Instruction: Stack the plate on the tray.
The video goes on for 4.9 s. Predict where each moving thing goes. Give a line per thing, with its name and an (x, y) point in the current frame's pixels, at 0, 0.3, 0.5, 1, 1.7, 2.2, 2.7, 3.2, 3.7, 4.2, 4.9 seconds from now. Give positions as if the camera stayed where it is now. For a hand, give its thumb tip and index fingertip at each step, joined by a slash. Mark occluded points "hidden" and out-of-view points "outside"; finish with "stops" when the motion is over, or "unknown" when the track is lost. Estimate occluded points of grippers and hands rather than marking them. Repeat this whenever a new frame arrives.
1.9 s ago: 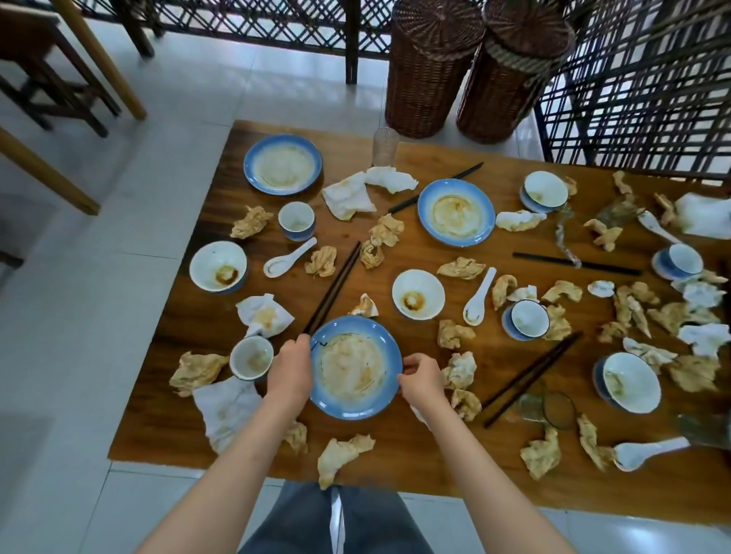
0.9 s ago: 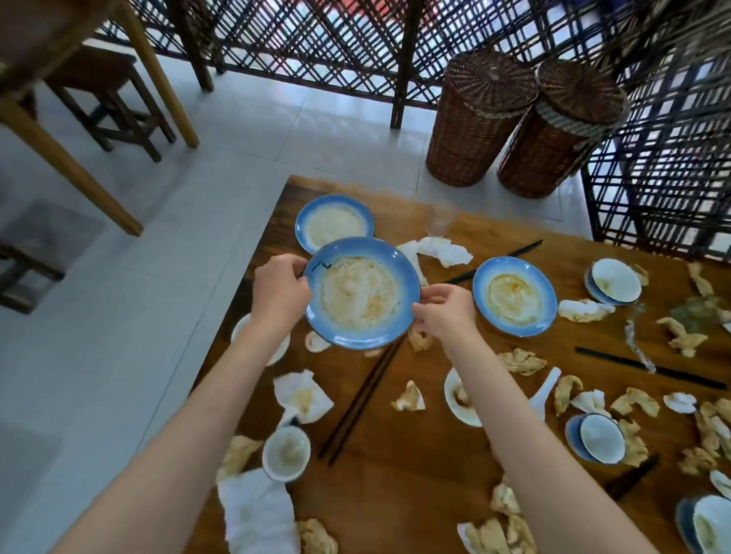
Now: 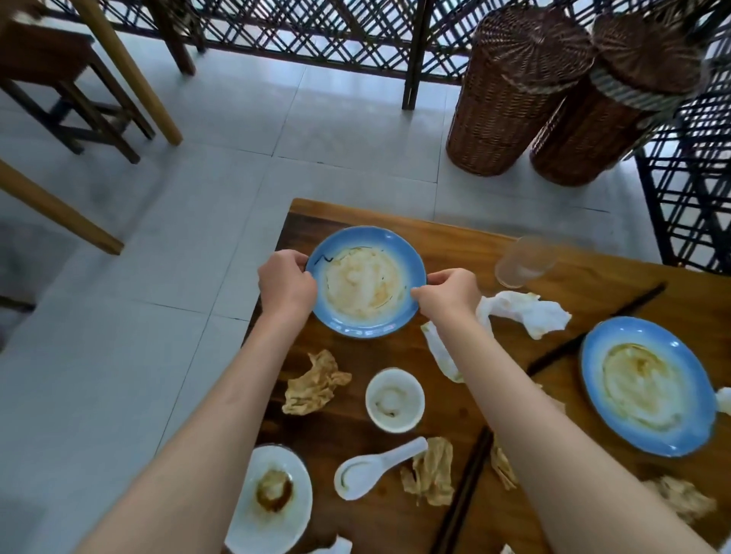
blue-rimmed plate: (365, 281) (367, 283) (367, 283) (445, 307) (668, 384) (643, 383) (639, 381) outside outside outside outside
left hand: (309, 265)/(303, 253) (313, 267)/(306, 253) (316, 272)/(304, 261) (382, 288)/(364, 266) (599, 367)/(586, 351) (581, 368)/(555, 348) (592, 388)/(559, 359) (726, 445)/(674, 396) outside outside outside
right hand: (416, 288)/(427, 278) (419, 288)/(427, 278) (414, 291)/(425, 282) (511, 321)/(525, 309) outside (698, 395)/(709, 385) (694, 404)/(693, 381) outside outside outside outside

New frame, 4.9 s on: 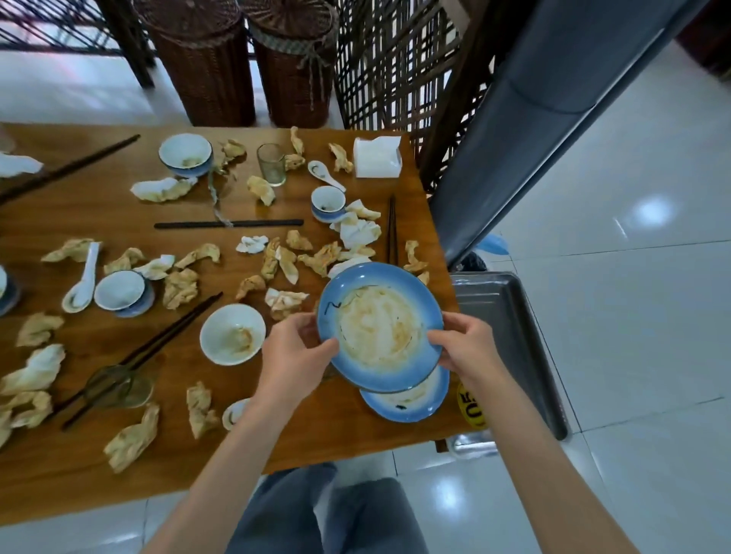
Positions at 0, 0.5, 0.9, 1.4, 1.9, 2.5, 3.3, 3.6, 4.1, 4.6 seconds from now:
blue-rimmed plate: (379, 327) (412, 356) (405, 370) (397, 368) (415, 361) (520, 301) (457, 308) (454, 306) (471, 298) (467, 303)
left hand: (338, 333)/(328, 314) (378, 374)/(353, 356) (373, 384)/(350, 367) (365, 381)/(343, 365) (387, 380)/(376, 370) (490, 311)/(488, 304) (439, 311)/(437, 314) (435, 312)/(438, 311) (453, 306)/(450, 300) (495, 283)/(480, 246)
right hand: (425, 334)/(430, 315) (452, 351)/(452, 329) (443, 366)/(445, 346) (433, 360)/(439, 345) (454, 355)/(454, 334) (547, 307)/(543, 293) (478, 313)/(478, 304) (475, 312)/(474, 302) (485, 304)/(495, 291) (521, 288)/(522, 249)

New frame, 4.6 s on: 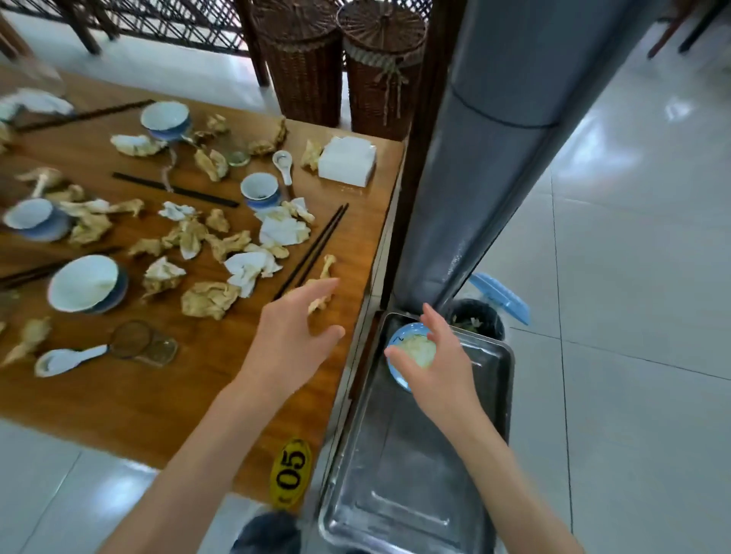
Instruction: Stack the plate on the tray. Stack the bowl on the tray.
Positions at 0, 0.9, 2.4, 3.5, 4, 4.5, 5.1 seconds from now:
blue and white bowl: (86, 284) (86, 284) outside outside outside outside outside
left hand: (342, 324)/(339, 271) outside outside outside outside outside outside
right hand: (385, 346)/(422, 298) outside/(46, 237) outside/(16, 154) outside outside outside outside

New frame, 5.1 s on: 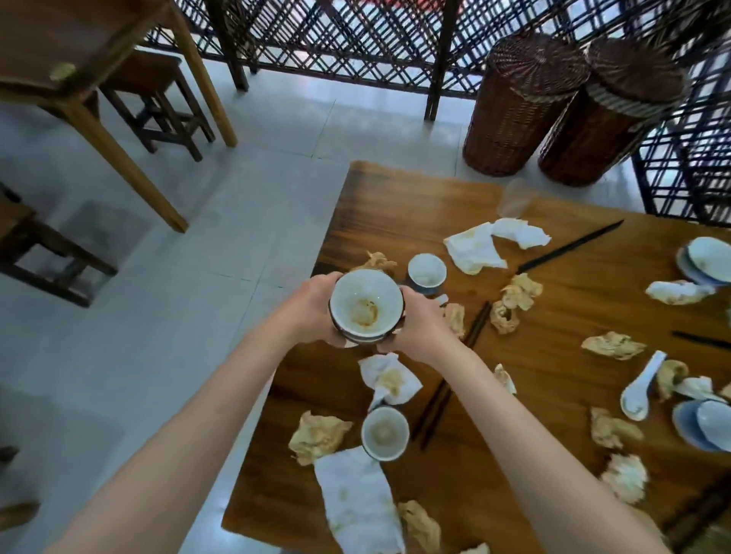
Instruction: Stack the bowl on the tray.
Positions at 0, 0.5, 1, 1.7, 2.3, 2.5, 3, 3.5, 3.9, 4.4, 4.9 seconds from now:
blue and white bowl: (367, 304) (349, 310) (349, 314) (505, 282) outside outside outside (729, 240) (721, 236) (730, 234) outside
blue and white bowl: hidden hidden hidden (505, 317) outside outside outside outside outside outside outside
blue and white bowl: (348, 324) (348, 324) (401, 326) (492, 328) outside outside (727, 276) (717, 276) (710, 273) (716, 272) outside
blue and white bowl: (707, 262) (707, 262) (707, 262) (707, 262) (707, 262) (707, 262) (707, 262) (712, 283) (705, 281) (709, 281) outside
left hand: (351, 345)/(352, 289) (330, 345)/(338, 288) (331, 350)/(340, 289) (479, 333)/(491, 268) (725, 284)/(727, 235) outside (717, 281)/(711, 226) (706, 282)/(699, 230) (702, 284)/(685, 232) (710, 287)/(695, 233) outside
right hand: (373, 346)/(385, 298) (352, 350)/(367, 302) (354, 358)/(366, 300) (504, 344)/(510, 281) outside outside outside outside (722, 287)/(728, 237) (730, 290)/outside outside

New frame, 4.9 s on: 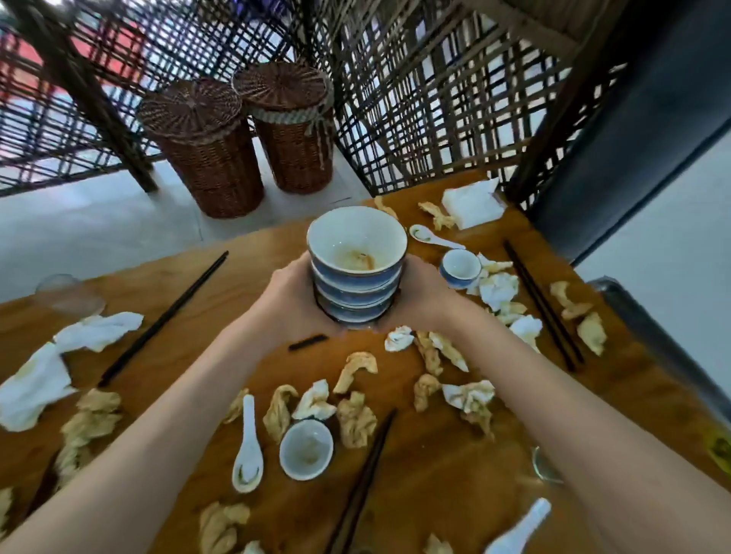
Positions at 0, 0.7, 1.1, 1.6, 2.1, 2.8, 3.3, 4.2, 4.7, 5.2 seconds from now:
blue and white bowl: (356, 243) outside outside outside (656, 289) (609, 294) (608, 296) (635, 288) stops
blue and white bowl: (356, 284) outside outside outside (663, 312) (619, 314) (618, 316) (620, 299) stops
blue and white bowl: (355, 303) outside outside outside (666, 316) (620, 317) (617, 312) (612, 304) stops
blue and white bowl: (355, 318) outside outside outside (662, 321) (617, 321) (612, 317) (605, 309) stops
left hand: (349, 329)/(337, 259) outside outside outside (666, 322)/(633, 293) (617, 320)/(586, 293) (612, 315)/(583, 293) outside/(683, 310) outside outside
right hand: (371, 327)/(370, 262) outside outside outside (677, 320)/(657, 291) (626, 318)/(609, 290) (624, 318)/(609, 293) outside outside outside

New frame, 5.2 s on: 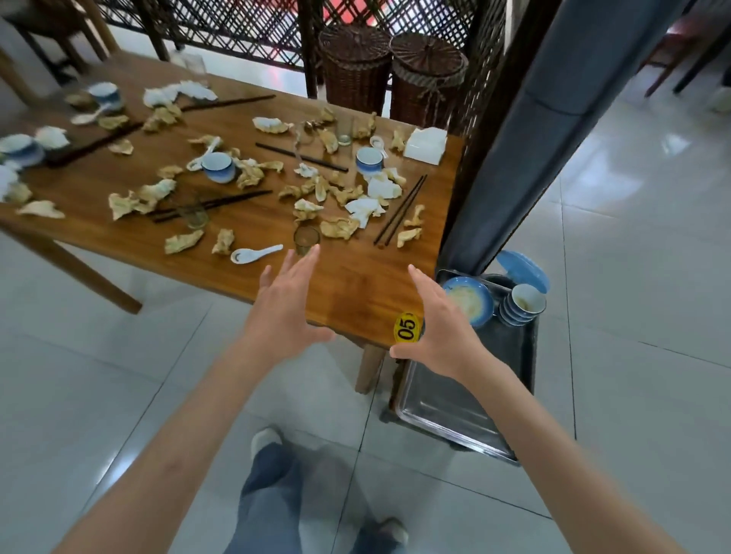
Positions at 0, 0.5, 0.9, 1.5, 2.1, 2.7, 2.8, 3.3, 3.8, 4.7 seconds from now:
small blue and white cup: (218, 167) (218, 167) (218, 167) (218, 167) (222, 171) (263, 143) (283, 138) (362, 139) (373, 150) (374, 151)
left hand: (339, 329)/(317, 237) (258, 263)/(249, 195) (260, 221)/(248, 165) (215, 164)/(209, 124) (211, 182)/(221, 158) (253, 152)/(263, 130) (272, 150)/(282, 127) (354, 150)/(360, 130) (366, 159)/(370, 141) (366, 160)/(371, 140)
right hand: (386, 349)/(409, 263) (301, 292)/(330, 231) (306, 241)/(327, 188) (250, 185)/(270, 146) (224, 185)/(239, 163) (263, 155)/(281, 139) (282, 151)/(298, 136) (362, 152)/(373, 141) (374, 163)/(383, 153) (373, 166)/(384, 154)

